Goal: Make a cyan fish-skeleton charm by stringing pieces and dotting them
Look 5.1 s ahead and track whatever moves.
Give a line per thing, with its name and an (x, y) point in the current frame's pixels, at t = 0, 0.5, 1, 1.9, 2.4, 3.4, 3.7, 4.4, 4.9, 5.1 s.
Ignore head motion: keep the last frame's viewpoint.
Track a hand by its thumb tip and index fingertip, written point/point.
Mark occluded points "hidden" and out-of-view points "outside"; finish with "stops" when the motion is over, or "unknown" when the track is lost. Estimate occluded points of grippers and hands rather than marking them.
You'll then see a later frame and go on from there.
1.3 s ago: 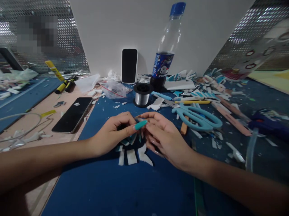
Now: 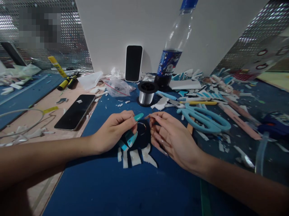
left hand: (138, 117)/(132, 135) (141, 122)/(136, 131) (137, 116)/(125, 135) (138, 115)/(137, 135) (136, 111)/(137, 129) (130, 109)/(133, 116) (137, 128)/(130, 123) (135, 127)/(132, 131) (128, 112)/(127, 118) (135, 124)/(132, 119)
right hand: (153, 114)/(154, 122) (152, 114)/(153, 122) (152, 115)/(152, 123) (147, 122)/(147, 126) (148, 132)/(147, 126) (144, 131)/(145, 122) (145, 132)/(145, 122) stops

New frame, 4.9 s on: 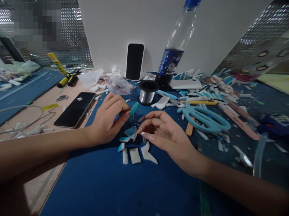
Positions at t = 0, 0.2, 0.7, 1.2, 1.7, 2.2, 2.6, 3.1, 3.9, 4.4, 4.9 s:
cyan and white fish-skeleton charm: (129, 145) (129, 145) (128, 153) (128, 152) (127, 151) (126, 147) (126, 146) (127, 151) (121, 144) (121, 144) (122, 137)
left hand: (129, 110)/(128, 116) (136, 122)/(133, 117) (141, 133)/(129, 126) (141, 134)/(134, 125) (136, 125)/(133, 130) (131, 119)/(128, 127) (128, 114)/(125, 121) (143, 130)/(135, 123) (133, 109)/(128, 117) (130, 101)/(124, 113) (132, 99)/(130, 109)
right hand: (145, 131)/(146, 121) (145, 132)/(145, 122) (148, 131)/(148, 120) (147, 131)/(146, 120) (143, 133)/(143, 121) (143, 132)/(144, 121) (145, 130)/(146, 120) (142, 131)/(143, 123) (150, 119)/(152, 115) (153, 116)/(152, 114) (144, 123)/(148, 115)

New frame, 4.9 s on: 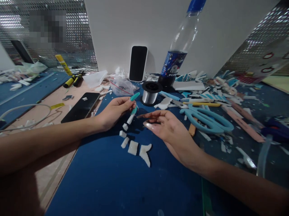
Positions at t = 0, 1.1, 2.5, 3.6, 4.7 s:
cyan and white fish-skeleton charm: (126, 136) (140, 137) (157, 134) (144, 123) (145, 134)
left hand: (136, 99)/(134, 109) (141, 114)/(141, 118) (142, 122)/(148, 94) (121, 96)/(123, 96) (124, 102)/(128, 115)
right hand: (148, 122)/(151, 115) (145, 129)/(145, 122) (157, 114)/(147, 125) (140, 126)/(142, 131) (176, 147)/(170, 125)

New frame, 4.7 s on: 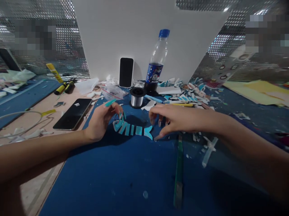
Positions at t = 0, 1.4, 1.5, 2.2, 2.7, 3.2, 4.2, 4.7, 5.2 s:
cyan and white fish-skeleton charm: (130, 129) (135, 131) (136, 131) (145, 129) (139, 132) (145, 144) (136, 135) (137, 129) (132, 118)
left hand: (112, 104)/(117, 115) (114, 108)/(112, 119) (115, 108)/(113, 119) (134, 130)/(133, 134) (140, 139)/(136, 118) (136, 135)/(136, 139) (134, 132)/(138, 128) (137, 131)/(137, 124) (134, 119)/(132, 118)
right hand: (156, 139)/(153, 123) (142, 141)/(143, 136) (145, 144)/(150, 139) (140, 143)/(158, 139) (138, 142)/(138, 116) (181, 86)/(178, 88) (186, 96)/(183, 97) (184, 104)/(186, 108) (177, 118)/(185, 113)

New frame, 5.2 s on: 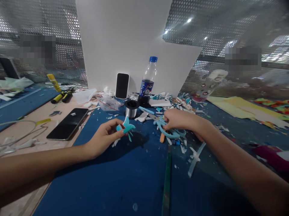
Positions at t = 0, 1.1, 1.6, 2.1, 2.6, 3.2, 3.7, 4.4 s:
cyan and white fish-skeleton charm: (125, 129) (115, 125) (116, 126) (114, 129) (114, 129) (113, 129) (113, 130) (115, 130)
light-blue-handled scissors: (163, 126) (159, 109) (141, 113) (138, 117) (136, 119) (135, 128) stops
left hand: (127, 130)/(125, 129) (116, 113)/(113, 121) (116, 116)/(115, 117) (117, 114)/(114, 119) (116, 115)/(113, 117) (114, 114)/(110, 118) (116, 114)/(113, 122) (115, 115)/(113, 120)
right hand: (166, 129)/(172, 125) (158, 112)/(169, 117) (139, 122)/(149, 120) (138, 125)/(147, 121) (137, 127)/(145, 125) (130, 138)/(142, 139) (136, 136)/(141, 134) (138, 135)/(142, 129)

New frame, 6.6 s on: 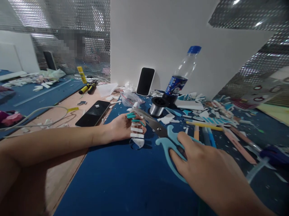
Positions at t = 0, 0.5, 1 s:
right hand: (175, 146)/(173, 137) (176, 147)/(173, 137) (181, 146)/(182, 145)

